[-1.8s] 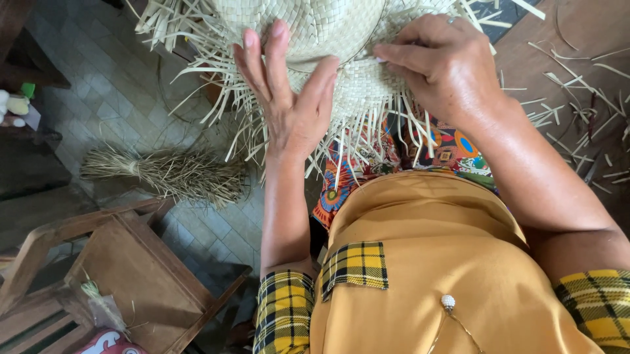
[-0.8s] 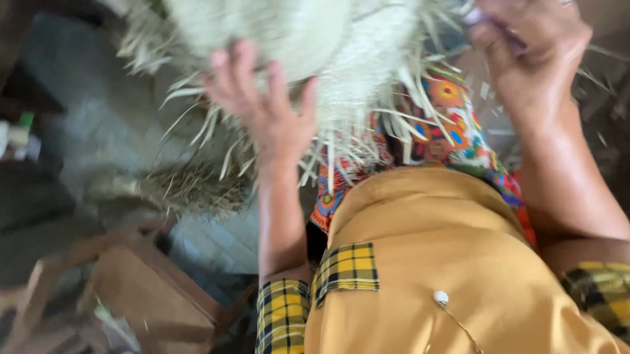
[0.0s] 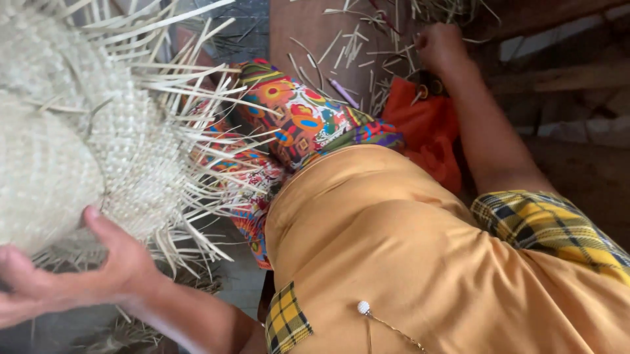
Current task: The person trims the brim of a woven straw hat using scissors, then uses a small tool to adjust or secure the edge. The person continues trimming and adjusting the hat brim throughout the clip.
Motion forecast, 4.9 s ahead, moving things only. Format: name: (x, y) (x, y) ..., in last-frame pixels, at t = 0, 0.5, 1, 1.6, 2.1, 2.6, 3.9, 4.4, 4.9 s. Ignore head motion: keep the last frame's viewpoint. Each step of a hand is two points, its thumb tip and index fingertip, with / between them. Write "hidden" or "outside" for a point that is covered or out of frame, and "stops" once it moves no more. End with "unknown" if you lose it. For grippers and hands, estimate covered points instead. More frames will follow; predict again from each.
woven straw hat: (69, 148) (46, 186) (38, 205) (46, 201) (53, 192) (53, 193) (52, 190) (31, 177) outside
black-handled scissors: (419, 77) (371, 70) (284, 57) (124, 149) (111, 158) (103, 165) (157, 118) outside (164, 39)
left hand: (89, 212)/(9, 252) (55, 216)/(0, 232) (69, 199)/(66, 202) (83, 196)/(101, 207) (77, 192)/(98, 198) (73, 192)/(96, 196) (72, 212)/(90, 211) (316, 161)/(333, 155) outside

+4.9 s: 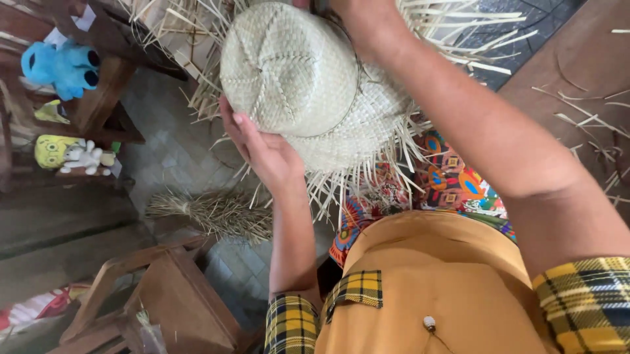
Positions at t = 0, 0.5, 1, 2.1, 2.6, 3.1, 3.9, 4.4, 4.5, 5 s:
woven straw hat: (310, 79) (306, 91) (314, 85) (289, 134) (299, 124) (300, 131) (299, 150) (298, 146) stops
black-handled scissors: (482, 71) (331, 89) (542, 149) (582, 186) (553, 160) (572, 180) (331, 216) (348, 183) (342, 181) (345, 165)
left hand: (237, 119)/(225, 97) (230, 106)/(214, 62) (223, 102)/(221, 82) (232, 164)/(214, 142) (245, 165)/(199, 152) (300, 160)/(303, 161) (291, 157)/(292, 168) (277, 167)/(282, 179) (280, 164)/(281, 179) (289, 181)/(298, 195)
right hand: (313, 0)/(308, 2) (319, 111)/(333, 58) (503, 157)/(541, 131) (583, 206)/(596, 201) (556, 174)/(571, 149) (564, 194)/(584, 177) (415, 194)/(383, 184) (427, 162)/(391, 147) (426, 158)/(389, 145) (432, 132)/(389, 125)

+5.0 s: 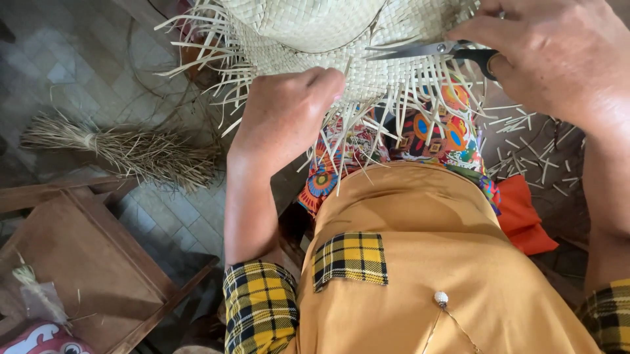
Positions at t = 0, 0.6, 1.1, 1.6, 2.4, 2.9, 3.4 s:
woven straw hat: (335, 29) (335, 29) (345, 14) (389, 1) (330, 17) stops
black-handled scissors: (443, 48) (448, 48) (605, 102) (547, 166) (536, 172) (528, 176) (528, 176)
left hand: (314, 83)/(328, 103) (353, 64)/(360, 64) (363, 62)/(362, 52) (391, 57)/(385, 54) (303, 92)/(313, 79) (249, 102)/(258, 94) (309, 122)/(318, 117)
right hand: (507, 43)/(456, 27) (506, 44)/(459, 29) (582, 115)/(590, 81) (540, 187)/(546, 177) (489, 139)/(500, 144) (484, 150)/(494, 146) outside/(588, 65)

